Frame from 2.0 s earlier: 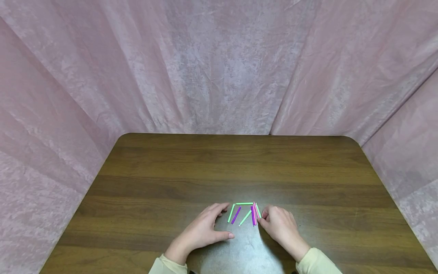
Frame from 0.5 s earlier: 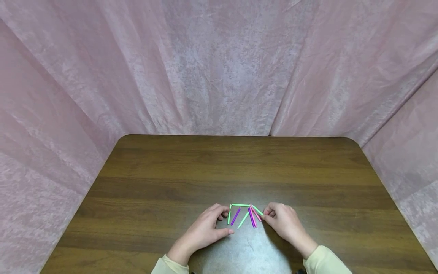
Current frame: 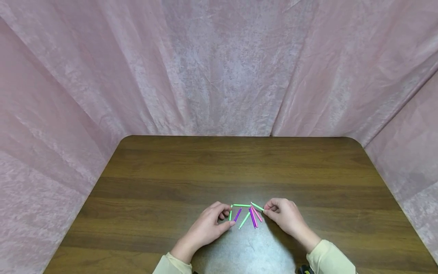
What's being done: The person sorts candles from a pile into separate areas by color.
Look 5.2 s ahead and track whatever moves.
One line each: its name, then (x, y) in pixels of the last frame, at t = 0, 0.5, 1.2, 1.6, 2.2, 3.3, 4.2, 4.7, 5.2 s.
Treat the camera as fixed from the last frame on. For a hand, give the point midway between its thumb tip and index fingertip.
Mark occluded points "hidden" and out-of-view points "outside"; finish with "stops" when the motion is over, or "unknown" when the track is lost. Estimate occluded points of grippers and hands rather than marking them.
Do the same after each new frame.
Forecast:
green candle: (257, 206) (256, 203) (252, 195) (252, 192) (248, 188) stops
left hand: (230, 216) (230, 213) (231, 211) (230, 210) (229, 208) (230, 206) stops
right hand: (263, 211) (262, 205) (258, 197) (256, 194) (253, 189) (251, 185) stops

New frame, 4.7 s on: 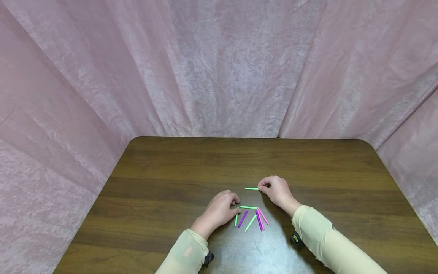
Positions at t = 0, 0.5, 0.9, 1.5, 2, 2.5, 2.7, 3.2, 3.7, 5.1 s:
green candle: (248, 207) (249, 207) (249, 208) (250, 208) (250, 206) (250, 206) (250, 204) (250, 199) (250, 196) (254, 190)
left hand: (237, 207) (239, 206) (240, 207) (239, 207) (239, 208) (239, 207) (239, 206) (240, 201) (241, 198) (243, 188)
right hand: (257, 188) (257, 188) (260, 187) (264, 191) (267, 195) (267, 197) (267, 198) (269, 200) (269, 202) (266, 212)

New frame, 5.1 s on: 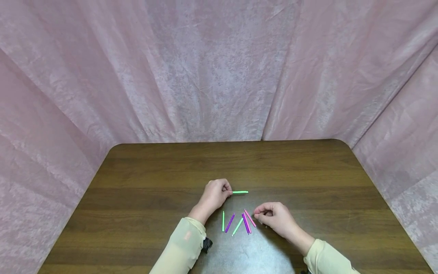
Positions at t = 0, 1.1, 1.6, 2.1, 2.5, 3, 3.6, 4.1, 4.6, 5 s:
left hand: (229, 192) (230, 190) (230, 190) (230, 190) (230, 190) (229, 190) (225, 196) (223, 205) (221, 217) (218, 224)
right hand: (253, 215) (251, 217) (250, 216) (247, 216) (244, 217) (241, 217) (240, 218) (239, 219) (240, 221) (240, 223)

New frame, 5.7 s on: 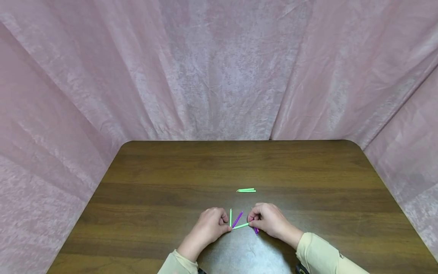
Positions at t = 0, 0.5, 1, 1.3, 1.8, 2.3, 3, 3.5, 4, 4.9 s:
green candle: (241, 226) (240, 224) (242, 218) (242, 216) (244, 211) (246, 205) (246, 198) (246, 195) stops
right hand: (247, 223) (247, 221) (248, 217) (249, 215) (251, 210) (252, 206) (253, 199) (252, 195) stops

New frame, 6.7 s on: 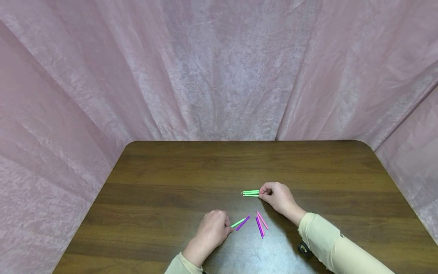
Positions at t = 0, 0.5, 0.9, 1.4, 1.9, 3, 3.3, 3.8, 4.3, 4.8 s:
green candle: (237, 223) (238, 223) (238, 222) (239, 217) (240, 213) (246, 202) (246, 198) (248, 194) (249, 189) (250, 187)
left hand: (228, 228) (228, 228) (228, 228) (226, 222) (229, 218) (236, 206) (237, 201) (238, 196) (239, 191) (240, 187)
right hand: (259, 195) (259, 197) (260, 198) (262, 202) (264, 206) (265, 212) (265, 214) (263, 217) (262, 219) (262, 220)

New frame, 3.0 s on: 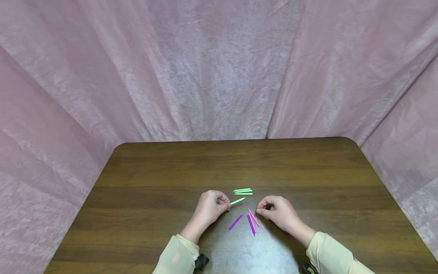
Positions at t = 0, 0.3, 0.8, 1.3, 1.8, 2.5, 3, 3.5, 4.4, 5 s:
green candle: (237, 201) (237, 197) (239, 193) (240, 188) stops
left hand: (228, 205) (228, 200) (230, 195) (231, 190) (232, 186) (233, 187) (232, 188) (232, 188) (230, 200) (230, 216)
right hand: (256, 210) (256, 212) (255, 215) (253, 216) (253, 218) (252, 218) (252, 218) (252, 218) (246, 216) (241, 214)

